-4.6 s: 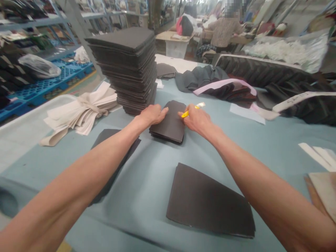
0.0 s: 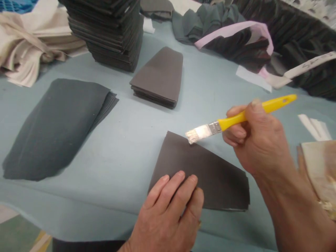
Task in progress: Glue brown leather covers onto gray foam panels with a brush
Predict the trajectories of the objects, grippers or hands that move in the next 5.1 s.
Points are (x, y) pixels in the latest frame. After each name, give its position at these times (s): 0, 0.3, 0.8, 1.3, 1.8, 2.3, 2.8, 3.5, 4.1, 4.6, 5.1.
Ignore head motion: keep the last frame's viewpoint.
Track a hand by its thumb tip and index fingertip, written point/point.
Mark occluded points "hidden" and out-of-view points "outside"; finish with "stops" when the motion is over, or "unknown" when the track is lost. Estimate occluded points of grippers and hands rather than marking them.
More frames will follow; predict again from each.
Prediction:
yellow-handled glue brush: (242, 118) (217, 99) (204, 99) (205, 95) (205, 94) (227, 101) (246, 109) (284, 129) (313, 134) (292, 131) hidden
left hand: (198, 211)/(201, 191) (195, 207)/(200, 193) (195, 207)/(201, 194) (194, 209)/(200, 193) (194, 206)/(201, 192) (197, 209)/(200, 190) (195, 206)/(198, 190) (185, 204)/(195, 187) (194, 205)/(201, 188) (199, 210)/(201, 189) (186, 159)/(197, 157)
right hand: (257, 94)/(225, 117) (216, 71)/(197, 105) (188, 87)/(190, 114) (185, 87)/(188, 114) (183, 87)/(189, 115) (200, 100)/(205, 123) (224, 109)/(225, 132) (257, 130)/(256, 148) (304, 110)/(287, 136) (287, 101)/(254, 126) outside

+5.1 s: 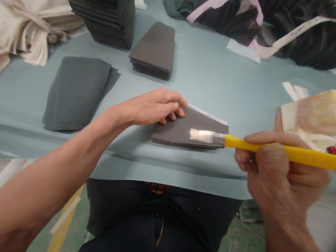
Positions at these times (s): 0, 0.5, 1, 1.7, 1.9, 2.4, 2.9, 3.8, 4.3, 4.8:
yellow-handled glue brush: (262, 148) (198, 174) (193, 171) (188, 169) (192, 172) (193, 171) (224, 176) (262, 168) (245, 158) (224, 148)
left hand: (177, 109)/(187, 112) (176, 110)/(189, 111) (177, 109)/(189, 112) (178, 107)/(188, 113) (178, 107)/(187, 114) (180, 109)/(186, 113) (182, 106)/(185, 110) (180, 102)/(179, 104) unknown
right hand: (253, 142)/(241, 143) (178, 172)/(175, 167) (175, 159)/(169, 160) (169, 157)/(163, 158) (175, 164)/(168, 163) (179, 158)/(172, 158) (204, 163)/(200, 160) (244, 165)/(239, 160) unknown

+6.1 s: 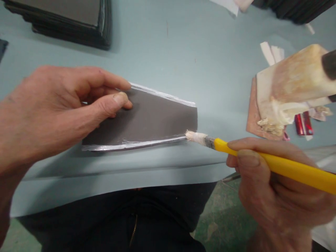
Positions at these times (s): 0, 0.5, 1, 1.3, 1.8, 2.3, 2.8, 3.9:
yellow-handled glue brush: (260, 158) (237, 175) (215, 191) (202, 201) (245, 195) (206, 207) (200, 203) (192, 211)

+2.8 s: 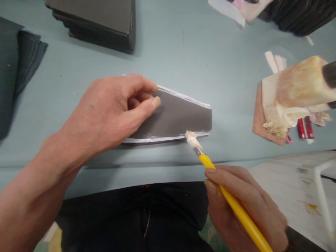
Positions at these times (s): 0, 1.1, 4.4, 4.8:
right hand: (207, 175)/(205, 175) (202, 174)/(198, 173) unknown

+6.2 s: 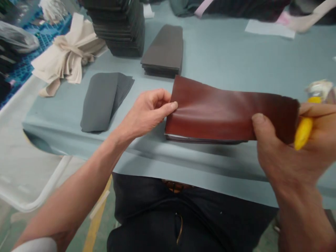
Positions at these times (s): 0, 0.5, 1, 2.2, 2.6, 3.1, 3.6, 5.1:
yellow-handled glue brush: (309, 119) (291, 131) (279, 140) (281, 117) (278, 116) (278, 116) (277, 116) (294, 119)
brown leather cover: (226, 113) (217, 119) (213, 119) (209, 117) (208, 117) (208, 117) (207, 116) (198, 116)
left hand: (178, 105)/(169, 113) (182, 111)/(170, 115) (178, 111)/(170, 114) (176, 110)/(170, 115) stops

